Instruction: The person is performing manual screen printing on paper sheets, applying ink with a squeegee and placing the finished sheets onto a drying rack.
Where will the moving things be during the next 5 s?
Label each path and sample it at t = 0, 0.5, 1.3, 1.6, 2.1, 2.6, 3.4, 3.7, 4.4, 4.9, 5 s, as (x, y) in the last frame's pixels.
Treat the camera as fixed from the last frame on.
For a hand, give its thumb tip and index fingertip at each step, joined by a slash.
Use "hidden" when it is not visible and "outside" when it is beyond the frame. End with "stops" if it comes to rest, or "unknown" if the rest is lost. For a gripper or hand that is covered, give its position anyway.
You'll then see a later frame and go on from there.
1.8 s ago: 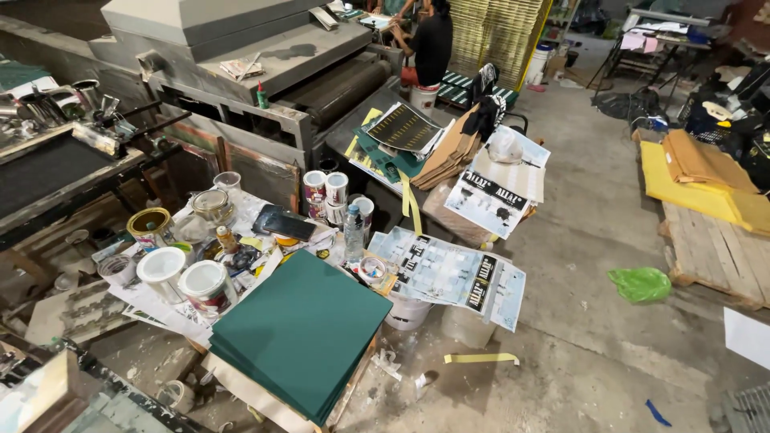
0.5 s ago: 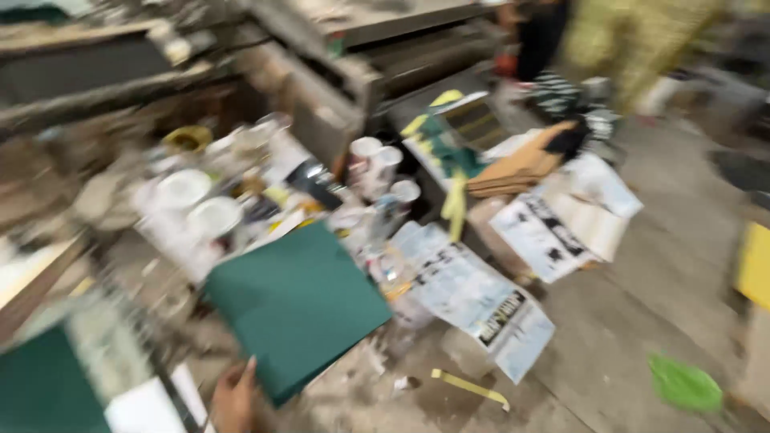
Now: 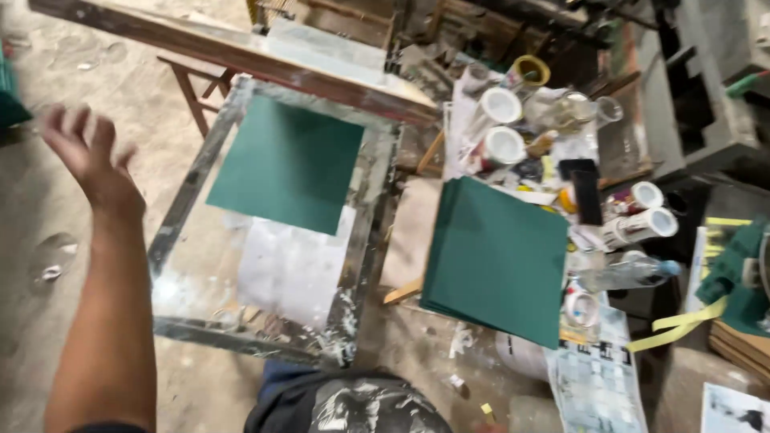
wooden screen printing frame: (259, 60) (314, 132) (363, 212) (370, 203) (369, 200) (378, 195) (373, 188) (375, 188) (384, 187) stops
ink-covered squeegee: (327, 51) (327, 51) (340, 66) (336, 64) (351, 65) (304, 193) (345, 90) (352, 69) (311, 196) (303, 224) (307, 227)
left hand: (105, 127)/(62, 111) (93, 82)/(69, 36) (217, 271)/(186, 235) (218, 263)/(188, 232) (219, 262)/(188, 231) (230, 267)/(198, 229) (229, 251)/(194, 216) (234, 243)/(206, 216) (236, 261)/(202, 229) (244, 268)/(204, 239) (243, 269)/(201, 241)
right hand: (490, 406)/(488, 412) (527, 336)/(537, 338) (352, 88)/(357, 60) (356, 88)/(352, 73) (374, 87)/(369, 78) (333, 225)/(326, 208) (370, 108)/(365, 96) (372, 89)/(368, 76) (343, 223)/(336, 207) (321, 257)/(325, 235) (326, 258)/(329, 237)

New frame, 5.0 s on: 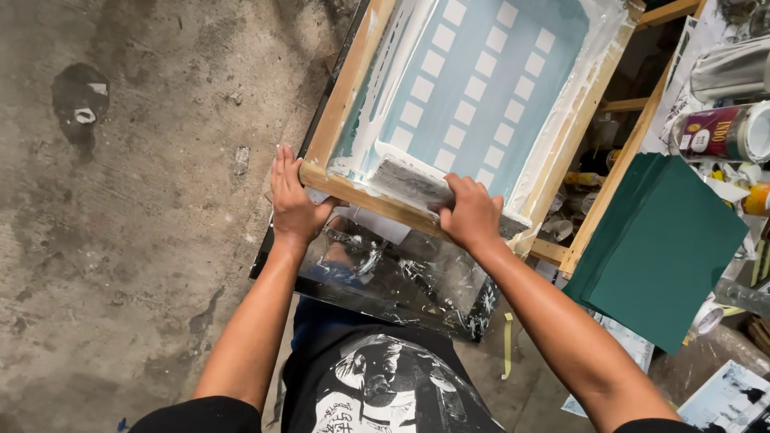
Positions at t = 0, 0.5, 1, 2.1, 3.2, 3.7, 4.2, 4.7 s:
wooden screen printing frame: (474, 84) (482, 76) (482, 70) (481, 88) (484, 69) (481, 63) outside outside
ink-covered squeegee: (449, 190) (496, 76) outside (447, 195) outside outside outside outside
left hand: (343, 198)/(297, 158) (339, 198)/(301, 166) (337, 188)/(299, 159) (340, 201)/(303, 166) (334, 190)/(296, 159) (337, 188)/(300, 157) (383, 136)/(307, 70) (385, 13)/outside
right hand: (441, 208)/(445, 182) (478, 100)/(499, 78) outside (447, 205)/(447, 189) outside outside (747, 51)/outside unknown

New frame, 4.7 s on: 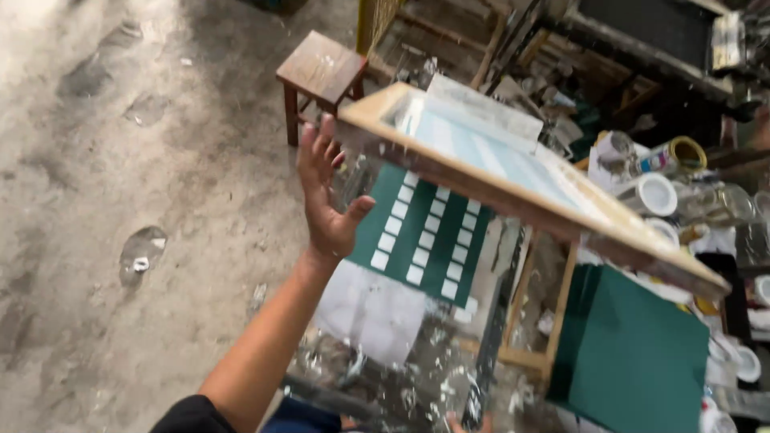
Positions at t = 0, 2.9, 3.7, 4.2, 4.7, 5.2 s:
wooden screen printing frame: (499, 174) (498, 244) stops
green paper sheet: (427, 235) (314, 241) (500, 422) outside outside outside
green paper sheet: (638, 355) (638, 355) (638, 355) (638, 355) (588, 347) (437, 380)
left hand: (374, 206)/(323, 135) (228, 268)/(234, 266) (341, 383)/(348, 369) outside (511, 350)/(492, 338) (361, 381)/(361, 361)

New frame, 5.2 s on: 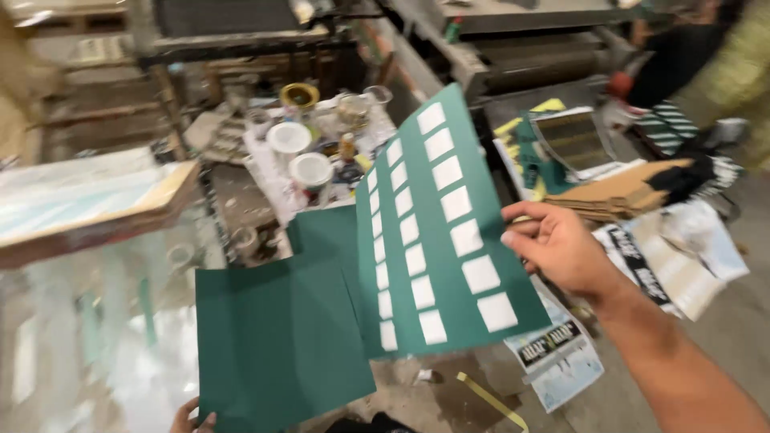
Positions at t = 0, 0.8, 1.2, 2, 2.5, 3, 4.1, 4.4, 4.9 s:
wooden screen printing frame: (78, 204) (78, 204) (78, 204) (78, 204) (78, 204) (78, 204) (60, 207) (66, 194) (49, 190)
ink-covered squeegee: (75, 178) hidden hidden hidden hidden hidden (172, 119) (174, 124) (181, 119)
green paper sheet: (427, 229) (428, 213) (479, 165) stops
green paper sheet: (279, 343) (101, 293) (152, 310) (110, 331) (112, 331) (115, 309) hidden hidden hidden
left hand: (213, 405)/(201, 391) (62, 394)/(42, 382) (141, 318)/(90, 309) (240, 302)/(241, 266) (242, 313)/(249, 273) (232, 324)/(220, 246) (122, 389)/(62, 384) (111, 389)/(57, 382) (107, 376)/(57, 369)
right hand: (507, 238)/(498, 219) (505, 240)/(510, 238) outside outside outside outside (154, 134)/(136, 105) (164, 132)/(152, 118) (176, 122)/(169, 115)

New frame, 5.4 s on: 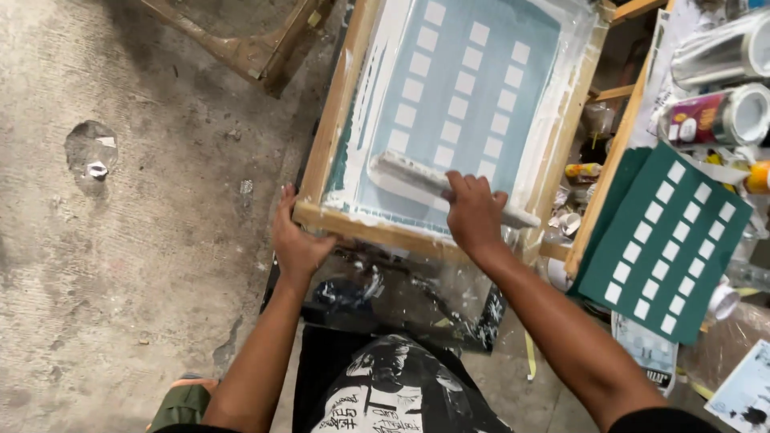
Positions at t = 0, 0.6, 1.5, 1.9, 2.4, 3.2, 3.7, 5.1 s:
wooden screen printing frame: (457, 102) (454, 107) (464, 90) (451, 88) (447, 107) (460, 116) (468, 100) (538, 18)
ink-covered squeegee: (455, 191) (450, 202) outside outside (483, 17) (449, 209) outside outside
left hand: (342, 231)/(293, 195) (347, 227)/(297, 200) (338, 227)/(296, 205) (341, 227)/(294, 207) (336, 235)/(290, 205) (345, 240)/(295, 216) (347, 225)/(302, 203) (389, 168)/(276, 65)
right hand: (452, 195)/(447, 178) (431, 208)/(446, 186) outside outside (491, 69)/(491, 46) (443, 216)/(448, 192) (487, 44)/(508, 13) unknown

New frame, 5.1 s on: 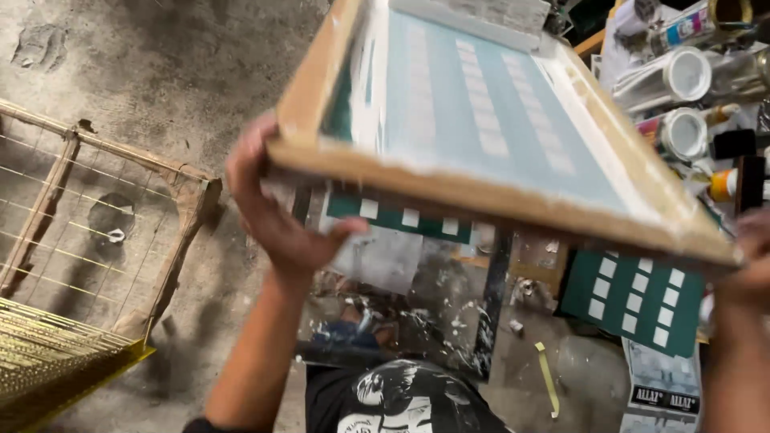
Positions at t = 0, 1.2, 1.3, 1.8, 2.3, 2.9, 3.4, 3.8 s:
wooden screen printing frame: (479, 108) (586, 234) (586, 234) (586, 234) hidden hidden hidden hidden
green paper sheet: (397, 216) (374, 166) (380, 167) (359, 189) (350, 259) (337, 239) (300, 276) (176, 272)
left hand: (363, 234)/(260, 151) (301, 183)/(298, 195) (308, 178)/(306, 189) (254, 189)/(256, 188) (239, 290)/(232, 287) (243, 310)/(237, 296) (215, 349)/(210, 339) outside/(14, 422)

